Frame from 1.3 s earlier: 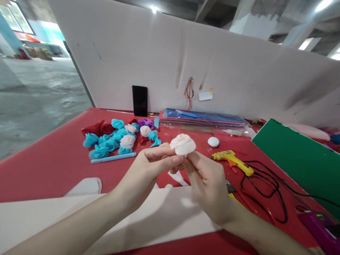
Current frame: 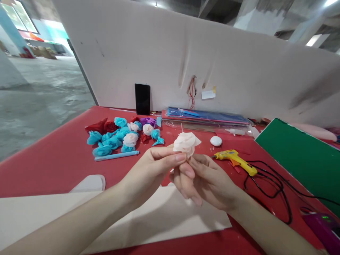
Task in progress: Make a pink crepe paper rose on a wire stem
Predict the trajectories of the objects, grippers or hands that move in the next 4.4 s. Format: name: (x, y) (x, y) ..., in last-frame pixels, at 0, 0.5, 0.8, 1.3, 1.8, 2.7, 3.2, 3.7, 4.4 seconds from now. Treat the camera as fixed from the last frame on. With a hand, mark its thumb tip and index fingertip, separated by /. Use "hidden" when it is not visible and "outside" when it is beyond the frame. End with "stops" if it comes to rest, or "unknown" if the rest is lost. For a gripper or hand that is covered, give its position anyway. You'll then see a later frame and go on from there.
pink crepe paper rose on wire stem: (186, 145) (184, 146) (180, 147) (181, 150) (182, 150) (179, 148) (179, 147) (181, 147) (181, 150)
left hand: (187, 152)/(197, 176) (190, 156)/(194, 180) (184, 157)/(182, 181) (184, 157)/(187, 165) (183, 159)/(186, 167) (184, 154)/(188, 159) (181, 156)/(193, 161) (185, 156)/(194, 175) (185, 161)/(189, 166)
right hand: (188, 156)/(196, 181) (187, 159)/(194, 184) (180, 163)/(175, 180) (185, 164)/(191, 164) (190, 167)/(187, 171) (187, 158)/(183, 165) (186, 160)/(184, 165) (185, 156)/(193, 177) (188, 159)/(192, 175)

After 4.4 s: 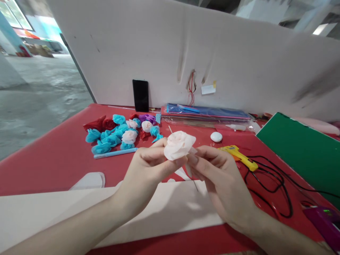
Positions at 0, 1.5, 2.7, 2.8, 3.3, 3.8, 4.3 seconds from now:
pink crepe paper rose on wire stem: (179, 146) (182, 145) (183, 145) (182, 145) (178, 146) (183, 143) (183, 141)
left hand: (183, 156)/(187, 162) (189, 153)/(189, 170) (191, 158)/(195, 179) (190, 158)/(191, 183) (187, 156)/(189, 162) (188, 151)/(190, 167) (185, 149)/(188, 173)
right hand: (186, 155)/(191, 171) (191, 165)/(186, 164) (184, 161)/(195, 173) (184, 160)/(196, 175) (186, 169)/(179, 156) (190, 164)/(180, 162) (183, 159)/(180, 167)

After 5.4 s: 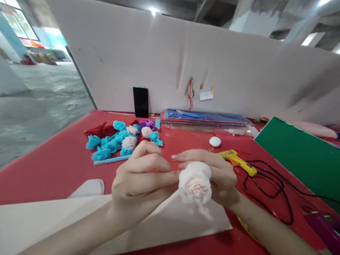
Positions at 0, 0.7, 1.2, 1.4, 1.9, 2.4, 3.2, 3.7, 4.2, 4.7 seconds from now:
pink crepe paper rose on wire stem: (195, 184) (191, 158) (195, 130) (186, 138) (183, 151) (180, 158) (182, 153) (181, 156) (179, 161) (182, 146)
pale pink crepe paper strip: (181, 179) (181, 179) (181, 179) (181, 179) (181, 179) (181, 178) (184, 179) (183, 179) (174, 177) (181, 189)
left hand: (186, 178)/(192, 190) (180, 159)/(184, 167) (176, 173)/(173, 170) (174, 173)/(173, 169) (177, 174)/(176, 175) (176, 171)/(174, 169) (178, 174)/(178, 175) (177, 172)/(178, 175) (171, 163)/(171, 167) (178, 189)/(179, 195)
right hand: (191, 176)/(178, 173) (186, 163)/(184, 175) (194, 139)/(191, 144) (187, 146)/(184, 153) (186, 157)/(185, 164) (182, 165)/(184, 169) (184, 160)/(185, 164) (180, 161)/(186, 166) (183, 166)/(186, 172) (183, 151)/(185, 156)

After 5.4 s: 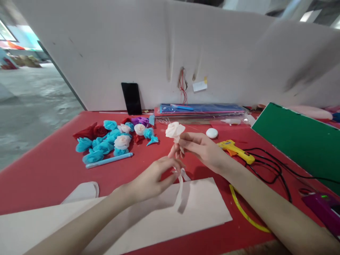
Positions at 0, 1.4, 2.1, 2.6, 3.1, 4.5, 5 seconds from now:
pink crepe paper rose on wire stem: (175, 132) (164, 147) (161, 154) (162, 146) (171, 137) (168, 140) (165, 142)
pale pink crepe paper strip: (180, 188) (186, 156) (190, 159) (200, 155) (180, 153) (173, 153) hidden
right hand: (177, 141)/(177, 152) (169, 164)/(182, 184) (169, 162)/(171, 197) (166, 155)/(159, 177) (173, 146)/(174, 169) (170, 150)/(173, 177) (167, 153)/(170, 182)

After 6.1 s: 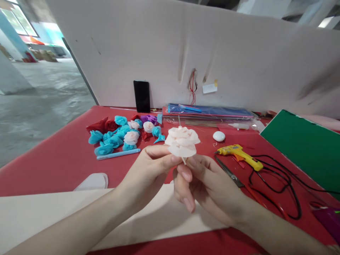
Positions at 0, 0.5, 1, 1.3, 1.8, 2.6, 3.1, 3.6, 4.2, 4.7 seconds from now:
pink crepe paper rose on wire stem: (182, 142) (184, 147) (182, 149) (180, 146) (183, 147) (185, 146) (185, 149) (182, 142) (181, 140) (181, 140)
pale pink crepe paper strip: hidden hidden hidden hidden hidden (202, 143) (202, 149) (191, 154) (189, 153) (192, 155)
right hand: (187, 151)/(190, 184) (185, 157)/(192, 192) (183, 160)/(182, 191) (178, 166)/(170, 184) (185, 163)/(181, 189) (192, 161)/(185, 180) (190, 161)/(184, 188) (181, 166)/(176, 187) (179, 162)/(175, 185) (177, 165)/(172, 172)

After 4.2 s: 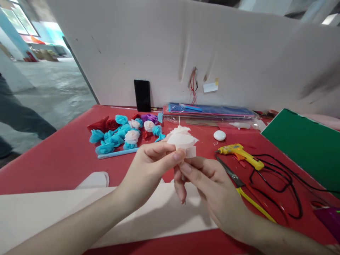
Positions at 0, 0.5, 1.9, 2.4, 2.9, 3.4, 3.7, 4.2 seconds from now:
pink crepe paper rose on wire stem: (181, 139) (181, 138) (183, 138) (182, 138) (189, 143) (194, 149) (200, 145) (194, 146)
pale pink crepe paper strip: (190, 152) (193, 153) (204, 164) (200, 167) (195, 164) (195, 172) (211, 170) (183, 153)
left hand: (188, 151)/(182, 171) (188, 149)/(183, 169) (185, 150)/(187, 162) (188, 148)/(190, 160) (188, 156)/(194, 165) (195, 163)/(174, 154) (187, 146)/(187, 151) (189, 152)/(185, 153)
right hand: (179, 161)/(176, 184) (177, 164)/(173, 171) (196, 164)/(196, 166) (212, 147)/(207, 147) (190, 157)/(199, 152) (190, 162)/(188, 158) (193, 154)/(195, 147) (184, 156)/(188, 150)

